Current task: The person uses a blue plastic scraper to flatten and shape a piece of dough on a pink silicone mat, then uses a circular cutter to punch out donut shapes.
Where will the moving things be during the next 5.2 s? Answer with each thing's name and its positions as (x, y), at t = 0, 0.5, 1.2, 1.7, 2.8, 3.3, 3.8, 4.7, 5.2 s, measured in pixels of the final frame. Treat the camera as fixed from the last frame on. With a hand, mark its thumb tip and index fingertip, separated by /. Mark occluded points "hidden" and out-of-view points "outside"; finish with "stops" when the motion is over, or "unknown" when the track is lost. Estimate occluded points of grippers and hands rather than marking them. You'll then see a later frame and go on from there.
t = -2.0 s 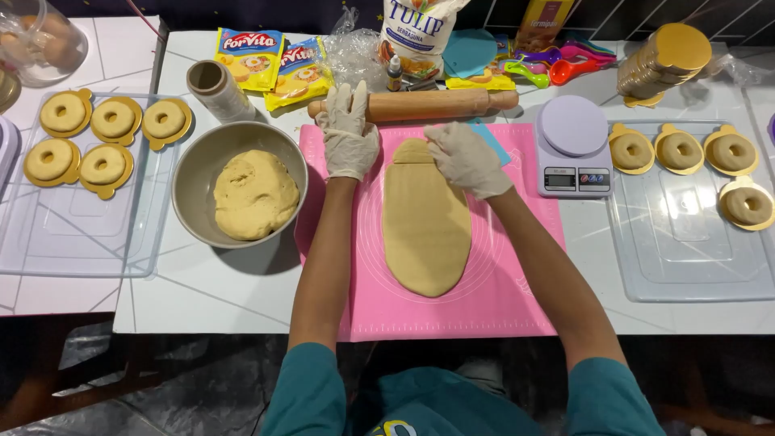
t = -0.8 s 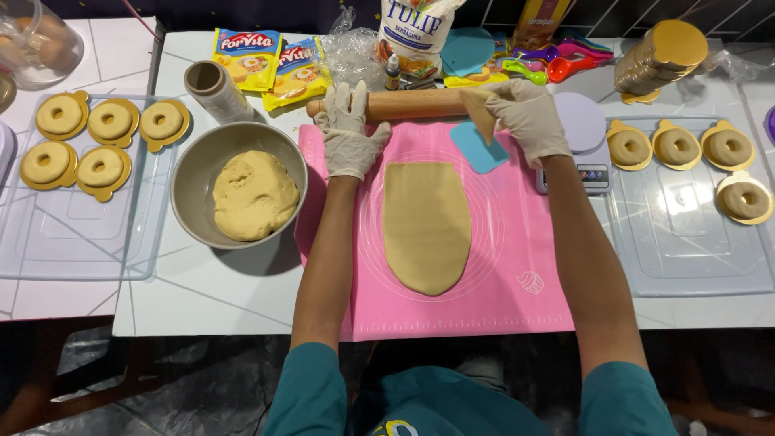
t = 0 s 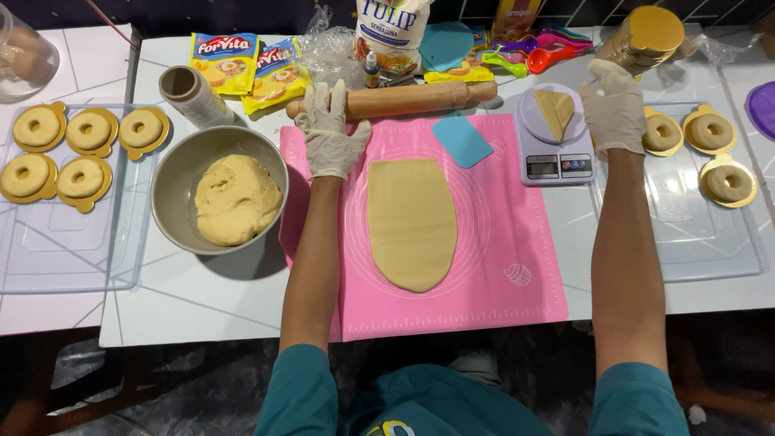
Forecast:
blue plastic scraper: (461, 142) (450, 143) (455, 143) (456, 141) (415, 156) (414, 159) (424, 166) (433, 149) (452, 147)
right hand: (587, 83)/(590, 65) (464, 127)/(458, 116) (470, 133)/(501, 112) (446, 143)/(463, 128) (424, 155)/(426, 160) (423, 160)/(438, 171) (437, 166)/(448, 178) (438, 142)/(449, 113) (463, 131)/(469, 112)

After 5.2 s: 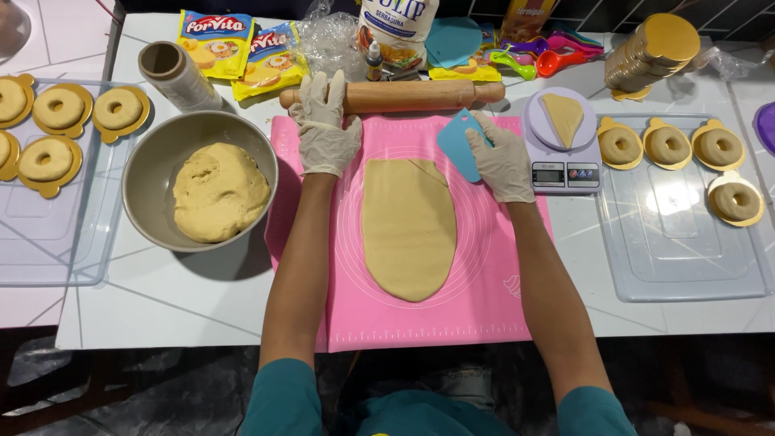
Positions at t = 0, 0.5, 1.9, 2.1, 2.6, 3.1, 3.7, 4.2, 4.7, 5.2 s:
blue plastic scraper: (461, 144) (455, 141) (478, 142) (478, 142) (478, 142) (478, 142) (467, 139) (470, 141) (469, 139) (476, 151)
tiny dough scrap: (430, 171) (432, 167) (434, 160) (450, 151) (552, 110) stops
right hand: (470, 130)/(476, 110) (465, 124)/(463, 108) (442, 160)/(470, 176) (464, 140)/(473, 158) (570, 98)/(580, 104) (520, 102)/(532, 114) (464, 136)/(466, 127) (474, 128)/(484, 101) (456, 149)/(486, 119) (413, 161)/(412, 155)

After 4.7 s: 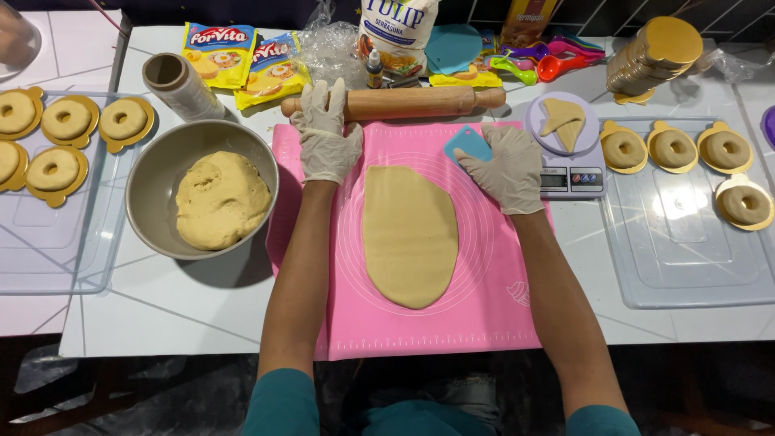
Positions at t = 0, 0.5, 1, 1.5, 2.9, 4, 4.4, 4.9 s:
blue plastic scraper: (469, 145) (465, 168) stops
large piece of rolled dough: (411, 236) (411, 236) (411, 239) (409, 253) (427, 247) (425, 234) (435, 214) (423, 212)
right hand: (457, 155)/(487, 125) (413, 168)/(413, 162) (383, 178)/(386, 175) (426, 211)/(428, 221) (446, 181)/(429, 186) (431, 236)/(447, 261) (433, 177)/(430, 159) (407, 278)/(427, 187)

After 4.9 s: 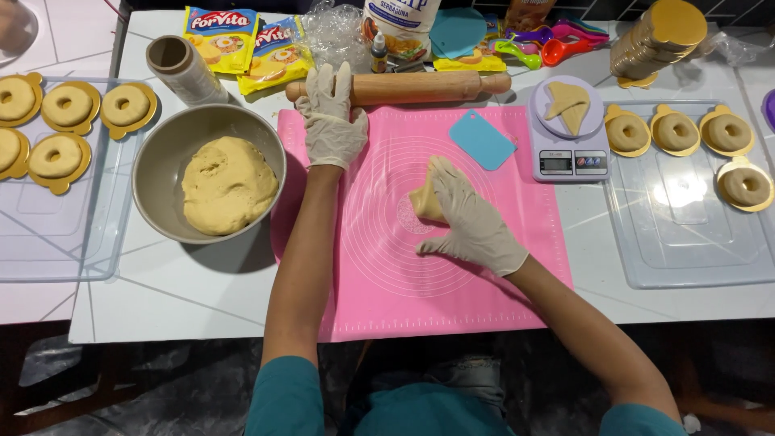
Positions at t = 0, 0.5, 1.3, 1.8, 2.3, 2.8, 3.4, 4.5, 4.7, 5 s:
large piece of rolled dough: (430, 194) (465, 158) (429, 156) (408, 155) (402, 182) (408, 158) (406, 172) (417, 170) stops
small dough portion: (570, 105) (570, 105) (570, 105) (570, 105) (570, 105) (570, 105) (570, 105) (566, 98) (556, 93) (541, 76)
right hand: (415, 258)/(435, 168) (475, 125)/(459, 134) (414, 149)/(418, 141) (412, 160)/(395, 152) (371, 195)/(405, 140) (379, 151)/(395, 112) (385, 130)/(405, 92) (552, 97)/(586, 92) (555, 96)/(580, 68) (564, 75)/(545, 52)

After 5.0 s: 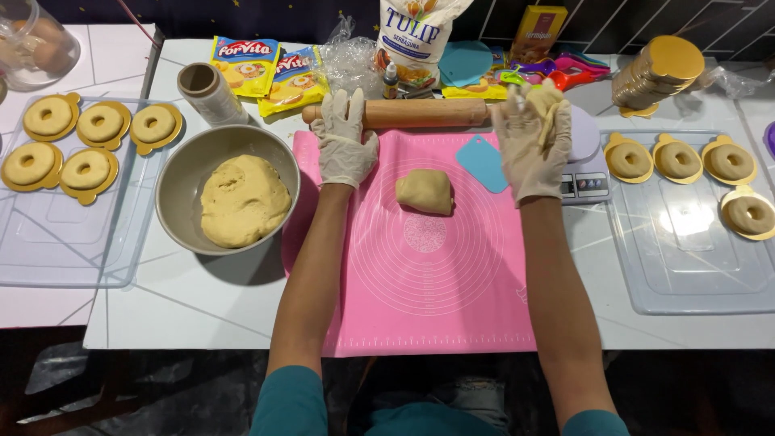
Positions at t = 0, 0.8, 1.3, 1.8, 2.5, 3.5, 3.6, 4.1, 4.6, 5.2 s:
small dough portion: (545, 107) (464, 177) (459, 162) (469, 183) (468, 155) (453, 148) (453, 144) (464, 188) (465, 173) (469, 179)
right hand: (566, 107)/(548, 85) (494, 140)/(442, 167) (479, 135)/(452, 124) (483, 143)/(461, 120) (477, 141)/(458, 126) (467, 143)/(451, 124) (464, 139)/(450, 127) (503, 150)/(483, 195) (491, 145)/(470, 148) (480, 145)/(463, 142)

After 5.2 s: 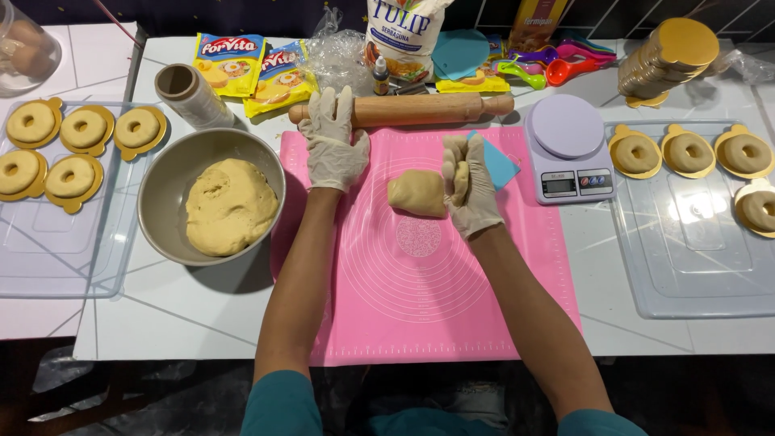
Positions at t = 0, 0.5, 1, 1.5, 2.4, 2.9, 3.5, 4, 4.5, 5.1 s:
small dough portion: (461, 180) (440, 161) (456, 172) (463, 191) (452, 167) (445, 165) (448, 182) (460, 190) (440, 179) (457, 190)
right hand: (474, 143)/(456, 140) (457, 144)/(438, 131) (486, 134)/(456, 132) (503, 144)/(449, 194) (485, 136)/(448, 125) (489, 138)/(435, 128) (477, 140)/(448, 162) (481, 141)/(447, 196) (463, 139)/(436, 134) (484, 143)/(443, 203)

